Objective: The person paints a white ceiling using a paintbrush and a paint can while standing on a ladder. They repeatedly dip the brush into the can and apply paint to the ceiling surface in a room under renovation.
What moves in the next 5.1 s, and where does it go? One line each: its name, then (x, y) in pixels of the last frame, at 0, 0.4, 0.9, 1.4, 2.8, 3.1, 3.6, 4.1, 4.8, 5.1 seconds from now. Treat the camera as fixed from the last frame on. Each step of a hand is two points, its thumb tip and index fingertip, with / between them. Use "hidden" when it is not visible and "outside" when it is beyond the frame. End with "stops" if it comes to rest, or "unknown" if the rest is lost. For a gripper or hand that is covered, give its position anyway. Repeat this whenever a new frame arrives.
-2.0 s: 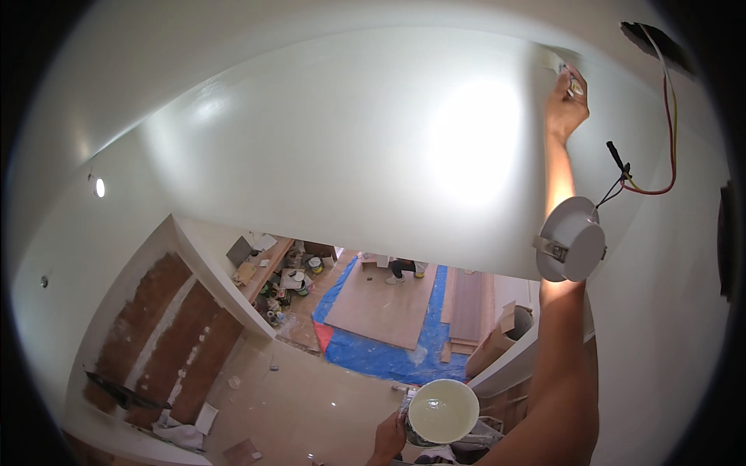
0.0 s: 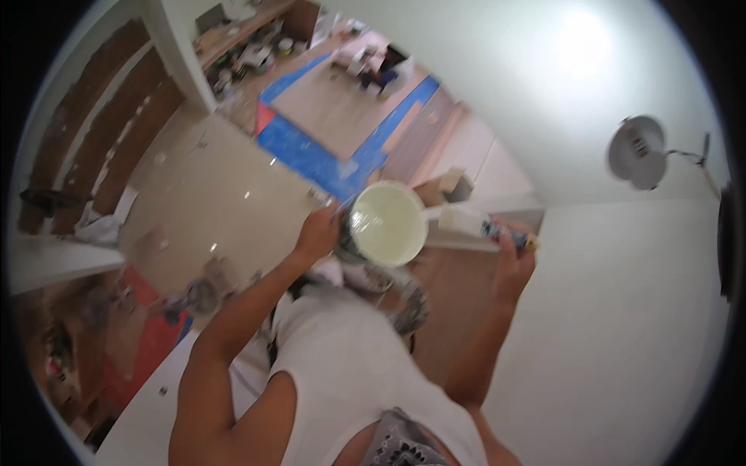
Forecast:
paintbrush with yellow-tipped handle: (490, 230) (353, 237) (367, 236) (424, 224) (449, 211) (481, 196) (583, 20) outside outside outside
open paint can: (384, 226) (372, 240) (369, 240) (372, 241) (370, 242) (370, 243) (365, 243) stops
left hand: (339, 211)/(339, 213) (333, 224)/(332, 227) (332, 226)/(332, 231) (331, 226)/(332, 227) (329, 228)/(329, 230) (328, 231)/(328, 232) (327, 230)/(326, 234) (322, 233)/(323, 237) (326, 240)/(327, 241) (327, 237)/(326, 241)
right hand: (501, 234)/(507, 224) (355, 246)/(355, 243) (371, 235)/(372, 234) (433, 218)/(439, 211) (459, 194)/(462, 201) (498, 186)/(494, 189) (567, 37)/(564, 24) (555, 3)/outside outside outside

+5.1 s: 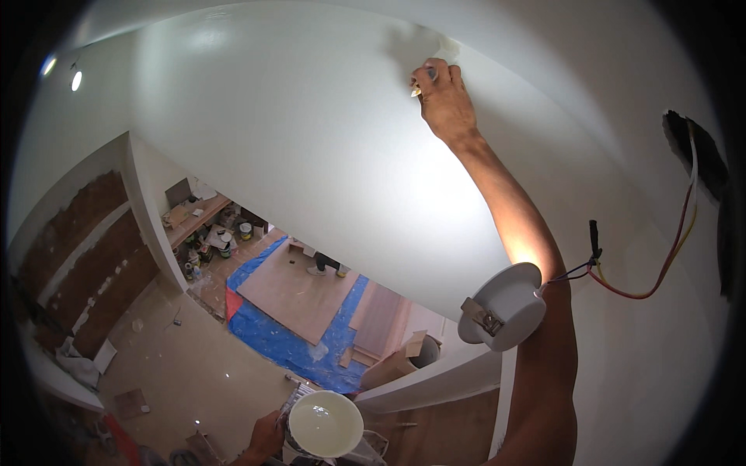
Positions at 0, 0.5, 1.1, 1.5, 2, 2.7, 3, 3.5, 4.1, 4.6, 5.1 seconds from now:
paintbrush with yellow-tipped handle: (434, 70) (457, 66) (501, 86) (527, 101) (549, 116) (475, 68) (452, 49) (478, 54) (531, 86) (545, 92) (562, 103)
open paint can: (323, 424) (316, 422) (317, 422) (315, 421) (314, 419) (316, 420) (319, 421) (314, 422) (318, 420) (310, 418) (306, 417)
left hand: (284, 417)/(285, 420) (277, 412)/(277, 418) (278, 413)/(279, 419) (276, 412)/(278, 417) (275, 411)/(277, 415) (277, 412)/(277, 418) (281, 414)/(280, 417) (274, 413)/(274, 419) (277, 412)/(278, 419) (270, 409)/(272, 413) (265, 407)/(268, 411)
right hand: (422, 91)/(416, 78) (447, 87)/(438, 74) (493, 107)/(487, 93) (520, 119)/(515, 108) (541, 130)/(540, 121) (492, 74)/(488, 67) (468, 54)/(460, 47) (494, 56)/(488, 53) (548, 91)/(542, 87) (561, 98)/(556, 95) (577, 107)/(571, 106)

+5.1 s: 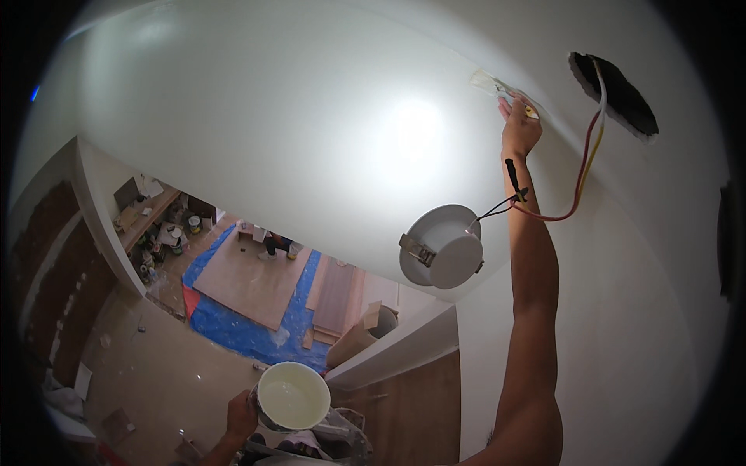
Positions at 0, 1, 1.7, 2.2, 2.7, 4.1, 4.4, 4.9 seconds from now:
paintbrush with yellow-tipped handle: (504, 93) (563, 169) (473, 83) (569, 216) (417, 400) (372, 402) stops
left hand: (252, 395)/(256, 399) (259, 398)/(262, 400) (258, 399)/(262, 401) (258, 397)/(262, 401) (257, 392)/(257, 401) (257, 388)/(261, 391) (261, 387)/(264, 388) (267, 386)/(266, 386)
right hand: (518, 97)/(513, 96) (573, 174)/(569, 170) (486, 84)/(481, 80) (583, 226)/(580, 221) (425, 407)/(426, 402) (367, 409)/(364, 405) (367, 405)/(364, 401) (368, 401)/(367, 399)

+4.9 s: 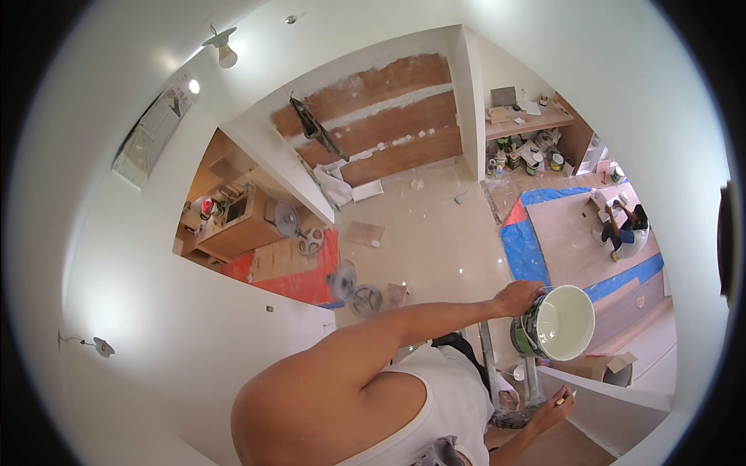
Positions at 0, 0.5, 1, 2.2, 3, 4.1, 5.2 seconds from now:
paintbrush with yellow-tipped handle: (563, 398) (561, 396) (559, 396) (559, 397) (559, 397) (576, 395) (562, 305)
right hand: (564, 390)/(565, 389) (560, 387)/(561, 387) (559, 385)/(559, 388) (560, 387)/(560, 387) (559, 387)/(559, 387) (574, 389)/(576, 385) (562, 306)/(566, 304)

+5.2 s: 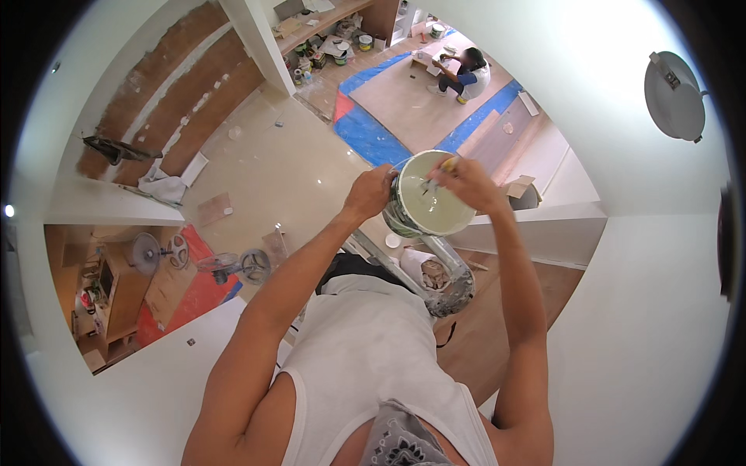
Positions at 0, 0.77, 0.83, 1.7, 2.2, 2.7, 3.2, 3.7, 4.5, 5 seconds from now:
paintbrush with yellow-tipped handle: (434, 179) (495, 165) (487, 169) (539, 207) (691, 213) hidden hidden hidden hidden hidden
open paint can: (430, 196) (432, 193) (431, 196) (418, 190) (398, 181) (401, 179) (404, 177) (404, 178) (405, 180) (410, 181)
left hand: (393, 171)/(392, 177) (392, 170)/(388, 175) (392, 171)/(388, 177) (381, 169)/(385, 169) (370, 166)/(369, 162) (368, 172)/(368, 162) (371, 171)/(372, 160) (371, 172)/(371, 160) (370, 176)/(371, 161) (375, 169)/(376, 162)
right hand: (435, 181)/(438, 176) (502, 148)/(510, 154) (496, 149)/(505, 157) (548, 206)/(548, 209) (689, 217)/(688, 219) unknown

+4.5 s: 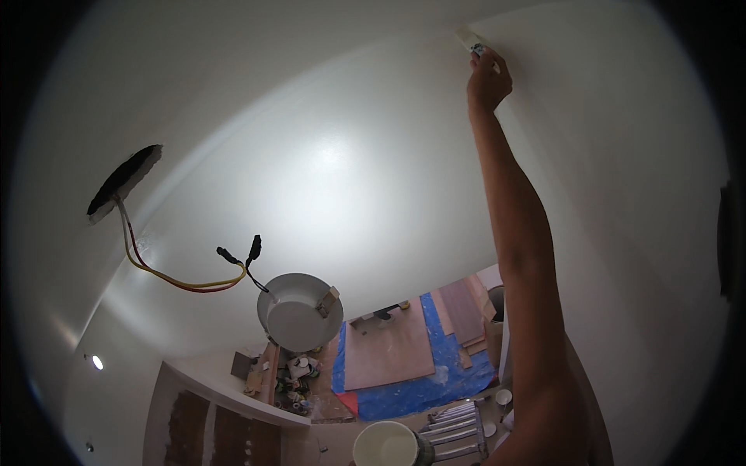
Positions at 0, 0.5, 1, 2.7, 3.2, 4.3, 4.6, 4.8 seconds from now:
paintbrush with yellow-tipped handle: (478, 50) (480, 50) (474, 47) (437, 57) (398, 71) (419, 57) (434, 62) (462, 55)
right hand: (488, 50)/(482, 48) (491, 47)/(484, 45) (486, 44)/(477, 45) (450, 52)/(441, 53) (411, 68)/(405, 67) (402, 63)/(412, 53) (421, 73)/(428, 61) (448, 60)/(456, 52)

